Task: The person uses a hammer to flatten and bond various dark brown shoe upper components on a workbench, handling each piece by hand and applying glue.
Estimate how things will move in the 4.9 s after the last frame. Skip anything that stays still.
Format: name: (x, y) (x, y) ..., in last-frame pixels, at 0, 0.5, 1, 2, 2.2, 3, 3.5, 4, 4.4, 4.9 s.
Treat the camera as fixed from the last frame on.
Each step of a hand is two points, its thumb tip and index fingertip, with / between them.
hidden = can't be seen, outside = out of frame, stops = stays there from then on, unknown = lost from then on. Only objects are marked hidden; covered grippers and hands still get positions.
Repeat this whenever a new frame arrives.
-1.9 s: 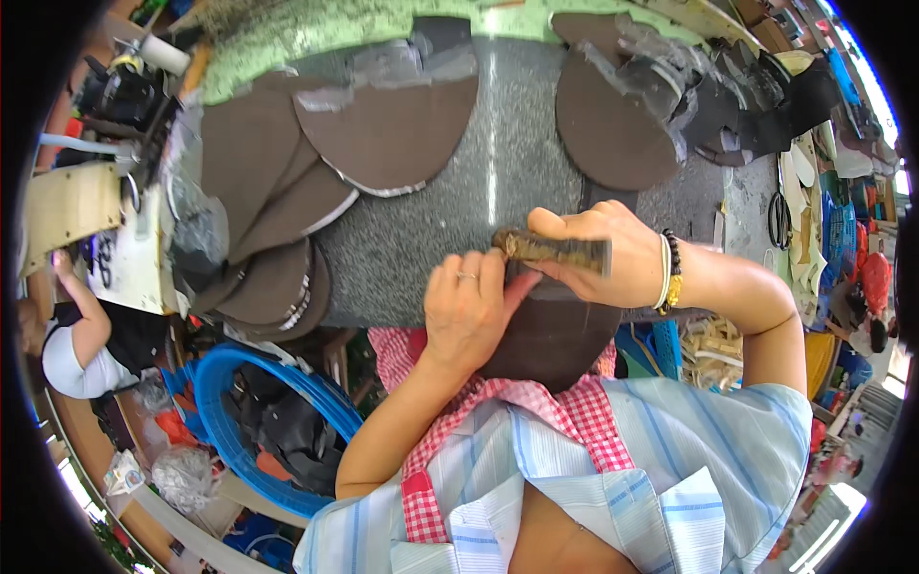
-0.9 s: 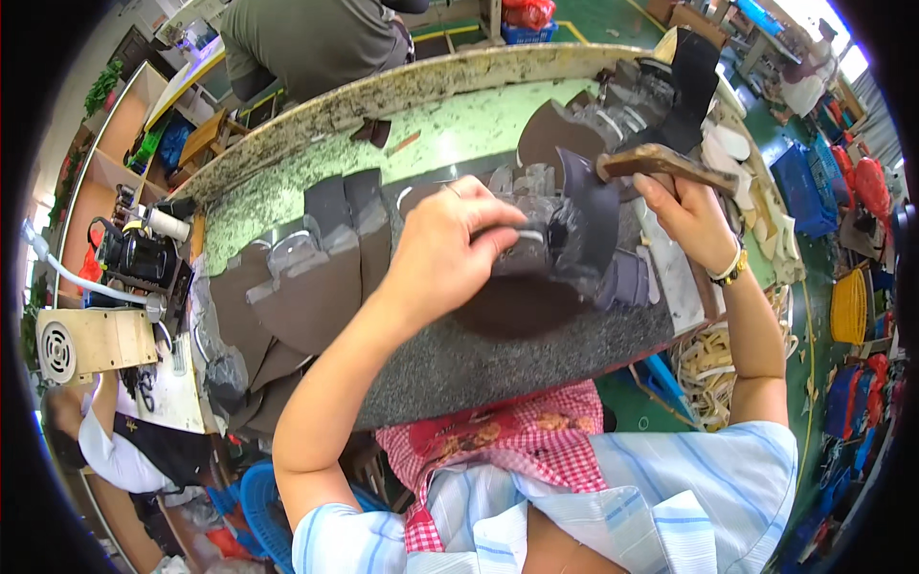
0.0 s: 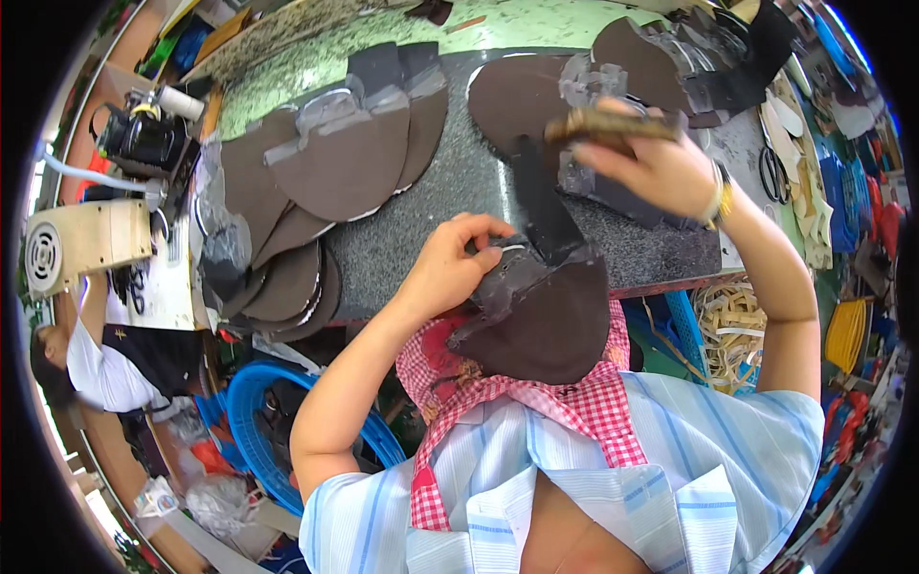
wooden-handled hammer: (613, 126) (615, 263) (601, 228) (567, 293) (570, 281) (562, 247) (563, 222) (553, 236) (546, 208) (536, 223)
dark brown shoe upper: (534, 298) (528, 307) (535, 308) (528, 316) (527, 316) (529, 312) (534, 309) stops
left hand: (494, 255)/(506, 232) (493, 248)/(491, 238) (499, 251)/(509, 231) (492, 256)/(493, 245) (488, 264)/(496, 246) (483, 260)/(490, 240) (485, 276)/(491, 257) (480, 279)/(478, 259) (479, 284)/(481, 262) (476, 290)/(474, 273)
right hand: (582, 171)/(578, 135) (578, 287)/(569, 267) (560, 279)/(563, 239) (570, 308)/(553, 269) (559, 300)/(556, 267) (542, 267)/(544, 245) (537, 260)/(537, 240) (534, 264)/(535, 243) (526, 243)/(517, 223) (519, 254)/(520, 232)

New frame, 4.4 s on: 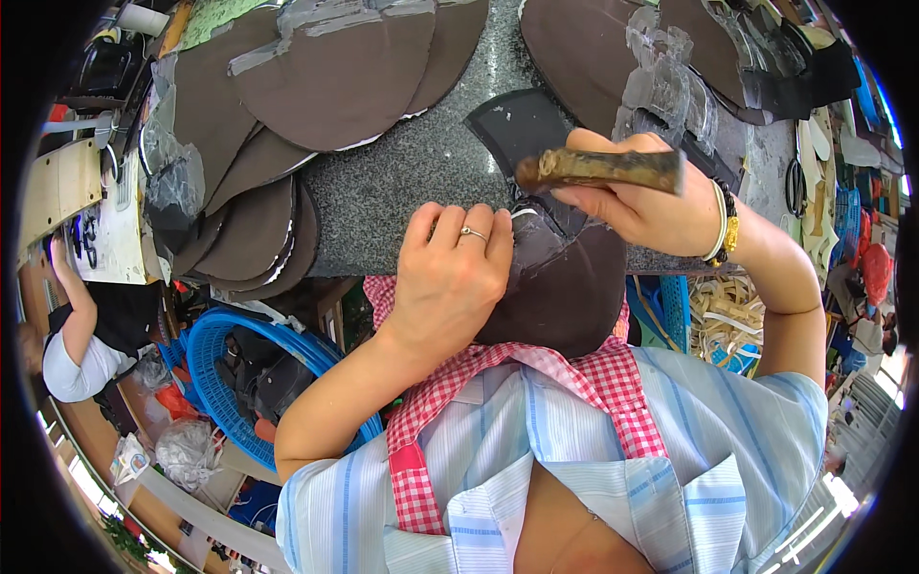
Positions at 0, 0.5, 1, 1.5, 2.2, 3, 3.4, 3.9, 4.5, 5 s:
wooden-handled hammer: (599, 169) (584, 184) (566, 177) (546, 226) (561, 140) (530, 127) (516, 153) (511, 159) (496, 179) (755, 78)
dark brown shoe upper: (549, 273) (548, 273) (547, 271) (542, 283) (499, 247) (501, 245) (496, 247) (502, 252) (507, 258) (468, 172)
left hand: (494, 242)/(501, 215) (491, 249)/(492, 229) (482, 257)/(496, 231) (481, 272)/(481, 243) (456, 181)/(438, 173) (454, 208)/(447, 183) (449, 206)/(437, 184) (447, 204)/(433, 186) (460, 214)/(445, 199) (403, 117)/(373, 104)
right hand: (567, 206)/(558, 179) (557, 218)/(561, 190) (540, 221)/(540, 191) (534, 234)/(527, 205) (539, 171)/(527, 151) (500, 173)/(489, 153) (489, 185)/(499, 150) (489, 182)/(489, 159) (478, 199)/(476, 158) (723, 85)/(710, 69)

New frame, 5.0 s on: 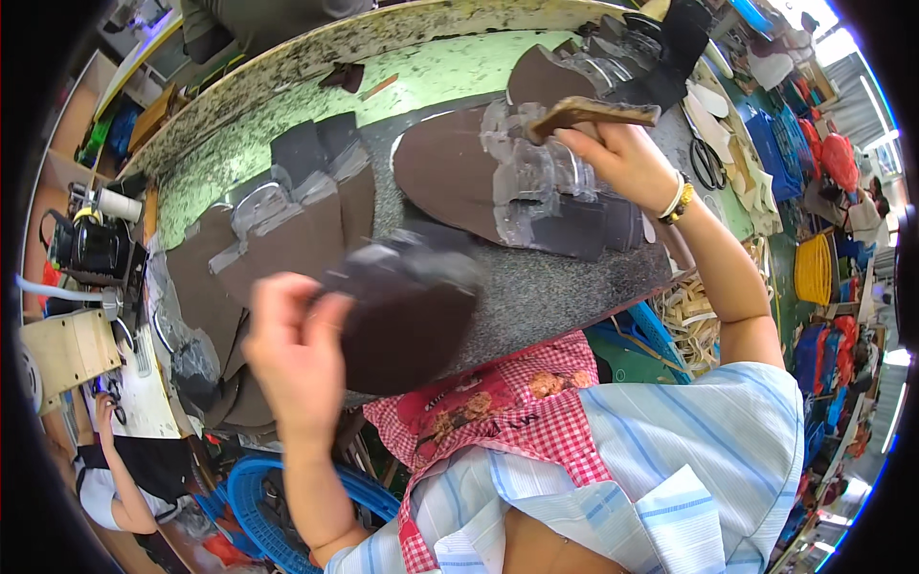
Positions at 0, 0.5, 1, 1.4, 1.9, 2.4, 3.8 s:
wooden-handled hammer: (592, 113) (600, 159) (595, 154) (586, 161) (494, 326) (516, 351) (503, 291)
dark brown shoe upper: (398, 309) (271, 266) stops
dark brown shoe upper: (485, 172) (487, 178) (517, 239) (478, 347) (479, 367) (474, 374) (478, 365)
left hand: (337, 287)/(315, 284) (512, 160)/(554, 142) (490, 231)/(527, 211) (414, 312)/(410, 303) (424, 322)/(420, 307) (444, 312)/(443, 296) (433, 335)/(431, 319)
right hand: (565, 142)/(555, 131) (587, 180)/(584, 169) (583, 172)/(588, 176) (556, 204)/(548, 189) (483, 340)/(483, 318) (524, 364)/(509, 336) (486, 324)/(478, 303)

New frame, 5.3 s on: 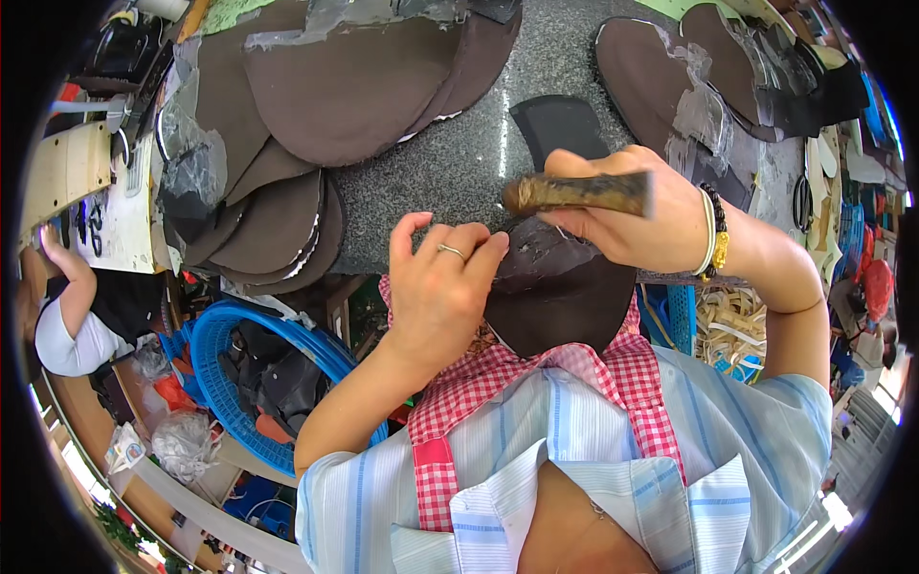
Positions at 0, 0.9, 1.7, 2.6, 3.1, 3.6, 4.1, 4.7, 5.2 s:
wooden-handled hammer: (577, 194) (608, 144) (591, 138) (577, 161) (568, 155) (774, 116) (756, 119) (764, 83) (639, 269)
dark brown shoe upper: (554, 276) (540, 260) (548, 262) (549, 267) (555, 268) (338, 79) (311, 90) stops
dark brown shoe upper: (663, 90) (663, 90) (663, 90) (663, 90) (663, 90) (663, 90) (638, 107) (684, 244) (550, 288)
left hand: (492, 257)/(497, 241) (502, 190)/(498, 179) (510, 204)/(510, 184) (502, 208)/(499, 185) (512, 213)/(501, 191) (285, 4)/outside (692, 97)/(712, 85) (727, 275)/(770, 273) (513, 232)/(497, 210)
right hand: (557, 229)/(557, 197) (572, 182)/(582, 157) (565, 172)/(557, 146) (556, 186)/(559, 156) (554, 197)/(552, 160) (746, 121)/(738, 108) (730, 133)/(739, 129) (730, 96)/(746, 92) (617, 281)/(617, 256)

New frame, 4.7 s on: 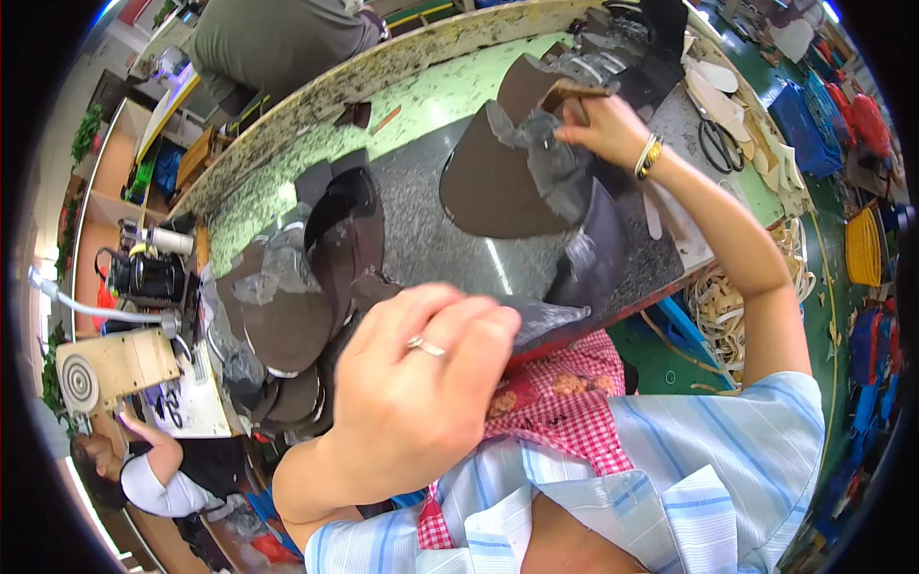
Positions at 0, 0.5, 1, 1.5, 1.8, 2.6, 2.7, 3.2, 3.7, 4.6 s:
wooden-handled hammer: (577, 92) (520, 337) (520, 279) (520, 312) (529, 335) (504, 293) (505, 290) (495, 289) (496, 297) (471, 300)
dark brown shoe upper: (467, 319) (487, 378) (481, 374) (510, 367) (509, 372) (499, 365) (500, 363) (502, 362) stops
left hand: (476, 327)/(494, 307) (440, 350)/(429, 339) (437, 354)/(437, 337) (460, 322)/(452, 313) (462, 312)/(459, 308) (455, 335)/(459, 322) (458, 337)/(460, 322) (462, 344)/(457, 328) (452, 349)/(447, 337) (453, 364)/(452, 348)
right hand: (557, 134)/(574, 114) (507, 354)/(501, 336) (497, 311)/(488, 289) (512, 338)/(511, 317) (530, 347)/(512, 321) (493, 321)/(484, 305) (493, 324)/(485, 306) (484, 320)/(478, 302) (485, 323)/(479, 305) (466, 326)/(460, 312)

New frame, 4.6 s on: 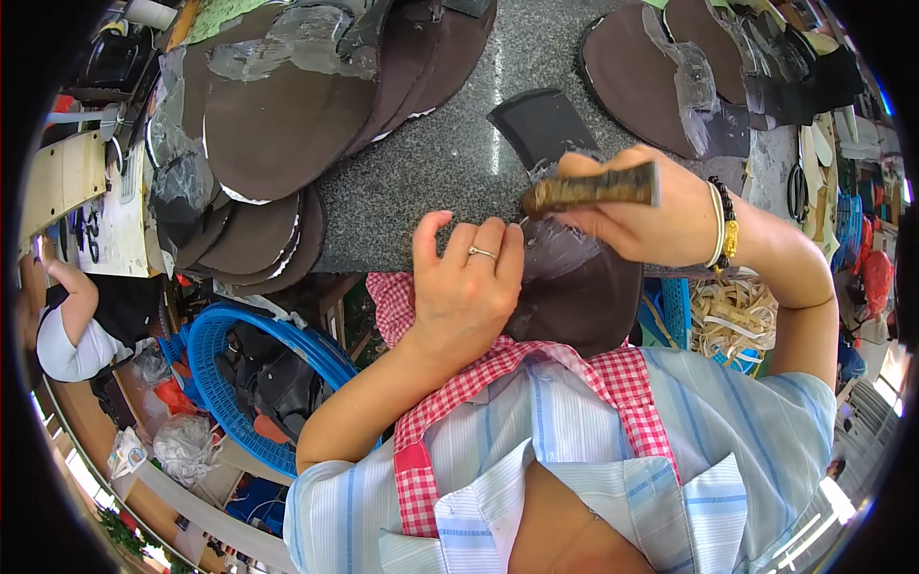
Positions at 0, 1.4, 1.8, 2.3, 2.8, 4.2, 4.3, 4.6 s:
wooden-handled hammer: (590, 189) (627, 150) (610, 138) (589, 164) (581, 161) (564, 199) (598, 125) (766, 80)
dark brown shoe upper: (567, 277) (554, 251) (559, 256) (559, 262) (563, 265) (556, 267) (551, 256) (317, 101)
left hand: (504, 252)/(515, 232) (505, 190)/(505, 172) (504, 200)/(511, 177) (504, 198)/(503, 180) (505, 214)/(509, 182) (527, 212)/(504, 175) (545, 222)/(517, 165) (217, 96)/(164, 42)
right hand: (568, 218)/(565, 196) (603, 183)/(593, 164) (572, 171)/(571, 149) (566, 189)/(572, 161) (562, 181)/(562, 156) (571, 195)/(559, 158) (575, 148)/(570, 119) (736, 76)/(730, 75)

